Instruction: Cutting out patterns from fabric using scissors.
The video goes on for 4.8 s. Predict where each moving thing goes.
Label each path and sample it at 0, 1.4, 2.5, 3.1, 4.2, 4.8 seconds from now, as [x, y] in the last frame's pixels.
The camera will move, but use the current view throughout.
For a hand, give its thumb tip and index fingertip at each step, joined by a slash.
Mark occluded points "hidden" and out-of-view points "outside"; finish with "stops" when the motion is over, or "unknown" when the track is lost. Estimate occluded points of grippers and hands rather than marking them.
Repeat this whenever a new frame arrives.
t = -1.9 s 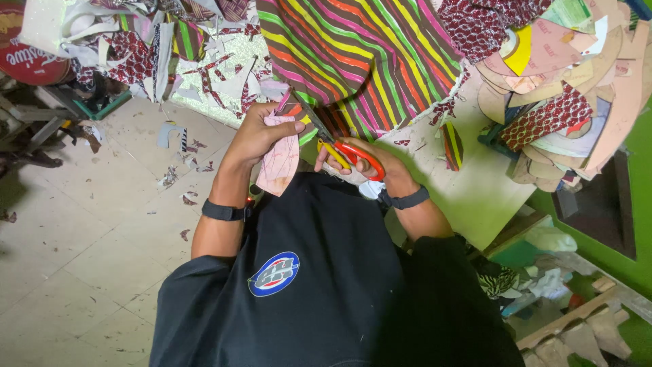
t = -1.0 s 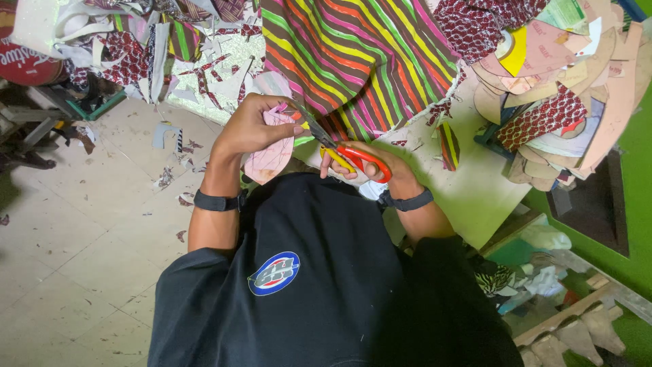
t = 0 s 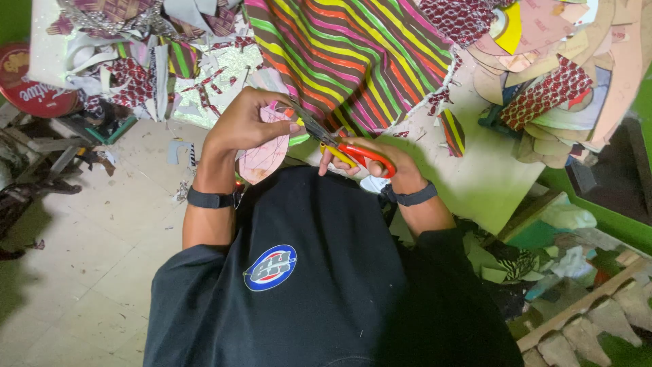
scissors with orange and yellow handles: [336, 144] [324, 153] stops
pink pattern template: [265, 153] [244, 136] stops
left hand: [299, 129]/[295, 114] [286, 134]/[296, 109] [284, 127]/[292, 111] [286, 126]/[294, 111] [285, 127]/[289, 114] [285, 124]/[281, 110]
right hand: [387, 174]/[323, 170] [364, 188]/[325, 178] [353, 189]/[309, 172] [347, 185]/[319, 172] [349, 182]/[318, 176] [348, 178]/[318, 174]

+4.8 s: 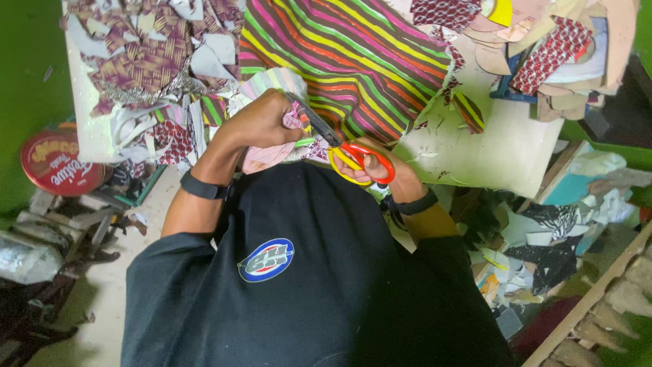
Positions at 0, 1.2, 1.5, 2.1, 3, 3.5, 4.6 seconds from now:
scissors with orange and yellow handles: [340, 146] [382, 87] [365, 63] [323, 52] [357, 135] [347, 140] [333, 142]
pink pattern template: [270, 152] [270, 80] [291, 115] [259, 133] [268, 149] [267, 161] [277, 163]
large striped fabric sheet: [344, 65] [358, 57] [352, 42] [345, 37] [349, 54] [349, 57] [339, 59]
left hand: [301, 134]/[293, 122] [288, 29]/outside [312, 76]/[312, 43] [272, 95]/[258, 75] [290, 118]/[302, 88] [293, 133]/[307, 109] [301, 128]/[306, 124]
right hand: [373, 160]/[343, 170] [362, 110]/[366, 103] [328, 96]/[346, 73] [301, 79]/[309, 67] [359, 151]/[353, 151] [351, 151]/[341, 161] [373, 159]/[324, 166]

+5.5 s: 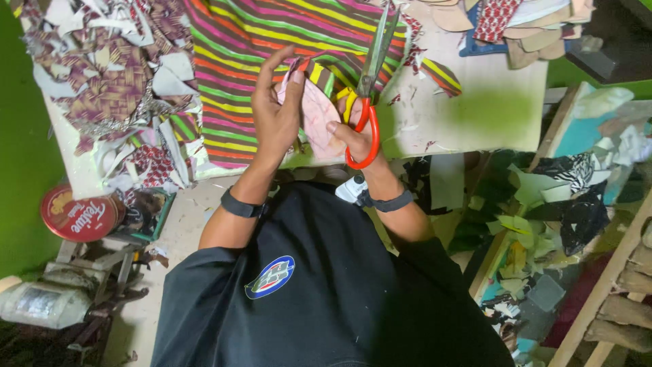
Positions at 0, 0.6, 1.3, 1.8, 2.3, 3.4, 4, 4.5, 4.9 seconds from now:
scissors with orange and yellow handles: [365, 94] [479, 69] [471, 48] [436, 58] [444, 68] [458, 55] [448, 63] [448, 58] [430, 43]
pink pattern template: [318, 117] [417, 72] [399, 64] [386, 67] [382, 68] [382, 46] [376, 51] [370, 64] [342, 72]
small striped fabric piece: [324, 80] [365, 76] [378, 82] [395, 43] [389, 42] [389, 24] [388, 29] [381, 40] [357, 40]
left hand: [299, 74]/[292, 48] [357, 69]/[363, 73] [366, 56]/[389, 48] [385, 69]/[392, 63] [381, 67]/[379, 49] [384, 51]/[386, 46] [404, 67]/[391, 51] [405, 80]/[397, 67] [374, 76]/[370, 70]
right hand: [332, 125]/[344, 114] [437, 85]/[445, 82] [426, 71]/[440, 69] [410, 75]/[429, 74] [417, 80]/[439, 80] [417, 82]/[434, 75] [410, 85]/[432, 76] [414, 84]/[432, 75] [397, 72]/[415, 60]

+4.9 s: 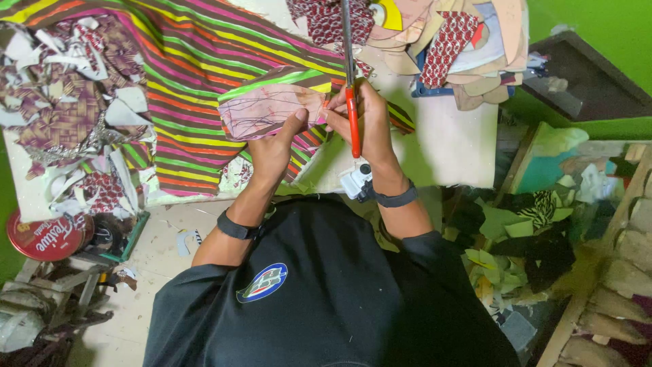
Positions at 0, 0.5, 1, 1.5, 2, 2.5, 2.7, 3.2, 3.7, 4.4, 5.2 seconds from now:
scissors with orange and yellow handles: [350, 87] [339, 86] [322, 114] [294, 119] [275, 132] [262, 137] [261, 136] [279, 132] [282, 132] [286, 137] [251, 164]
pink pattern template: [271, 109] [236, 109] [218, 118] [200, 127] [190, 128] [187, 126] [188, 126] [198, 125] [202, 126] [191, 120] [181, 110]
small striped fabric piece: [283, 82] [254, 76] [237, 88] [211, 102] [200, 102] [198, 101] [199, 100] [204, 96] [211, 97] [210, 90] [205, 74]
left hand: [301, 113]/[298, 108] [266, 109]/[262, 98] [248, 123]/[247, 113] [220, 129]/[208, 110] [209, 127]/[201, 112] [205, 127]/[205, 114] [204, 126]/[204, 114] [220, 135]/[222, 126] [225, 138]/[226, 130] [217, 124]/[215, 113] [205, 112]/[200, 94]
right hand: [323, 110]/[338, 101] [308, 109]/[324, 98] [286, 130]/[292, 124] [260, 143]/[273, 138] [234, 151]/[256, 136] [227, 148]/[251, 134] [229, 149]/[253, 136] [243, 143]/[262, 136] [247, 146]/[264, 142] [256, 149]/[266, 148] [238, 185]/[239, 163]

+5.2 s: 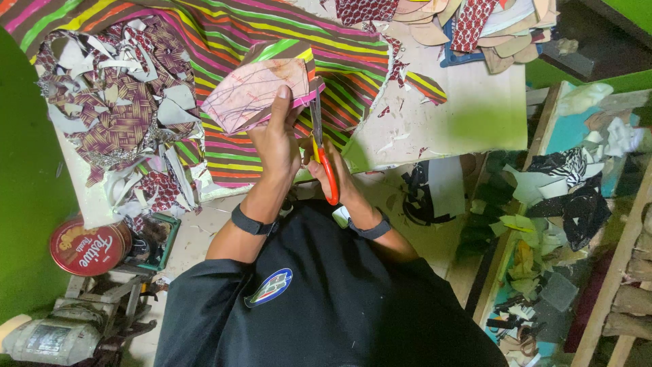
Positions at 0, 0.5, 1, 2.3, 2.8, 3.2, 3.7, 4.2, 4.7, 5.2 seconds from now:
pink pattern template: [257, 94] [260, 97] [261, 96] [257, 99] [258, 99] [255, 101] [255, 102] stops
small striped fabric piece: [277, 53] [278, 56] [277, 54] [272, 56] [272, 55] [270, 57] [272, 59] [273, 63] stops
left hand: [282, 92]/[270, 76] [287, 93]/[278, 81] [283, 93]/[274, 81] [281, 95]/[273, 83] [281, 95]/[273, 85] [280, 96]/[276, 86] [281, 98]/[274, 89] stops
right hand: [310, 164]/[305, 143] [309, 155]/[302, 140] [308, 156]/[303, 137] [307, 157]/[307, 150] [307, 159]/[307, 149] [306, 157]/[309, 152] [305, 157]/[309, 154] [304, 157]/[307, 151] [307, 166]/[306, 154] [304, 164]/[308, 158]

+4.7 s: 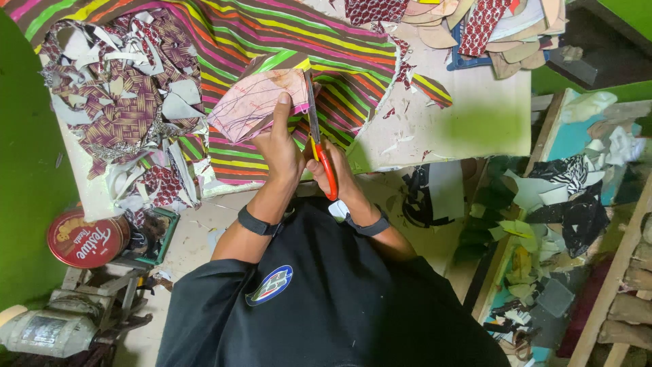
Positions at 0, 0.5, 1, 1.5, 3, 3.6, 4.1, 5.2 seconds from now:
pink pattern template: [258, 103] [257, 105] [258, 106] [259, 106] [271, 108] [270, 109] [261, 111] [263, 112]
small striped fabric piece: [276, 62] [276, 64] [276, 65] [279, 66] [290, 74] [289, 74] [282, 78] [285, 78]
left hand: [284, 98]/[274, 89] [284, 99]/[275, 89] [287, 100]/[280, 92] [287, 102]/[279, 92] [298, 107]/[290, 100] [297, 108]/[289, 98] [286, 110]/[285, 108] [291, 108]/[286, 100]

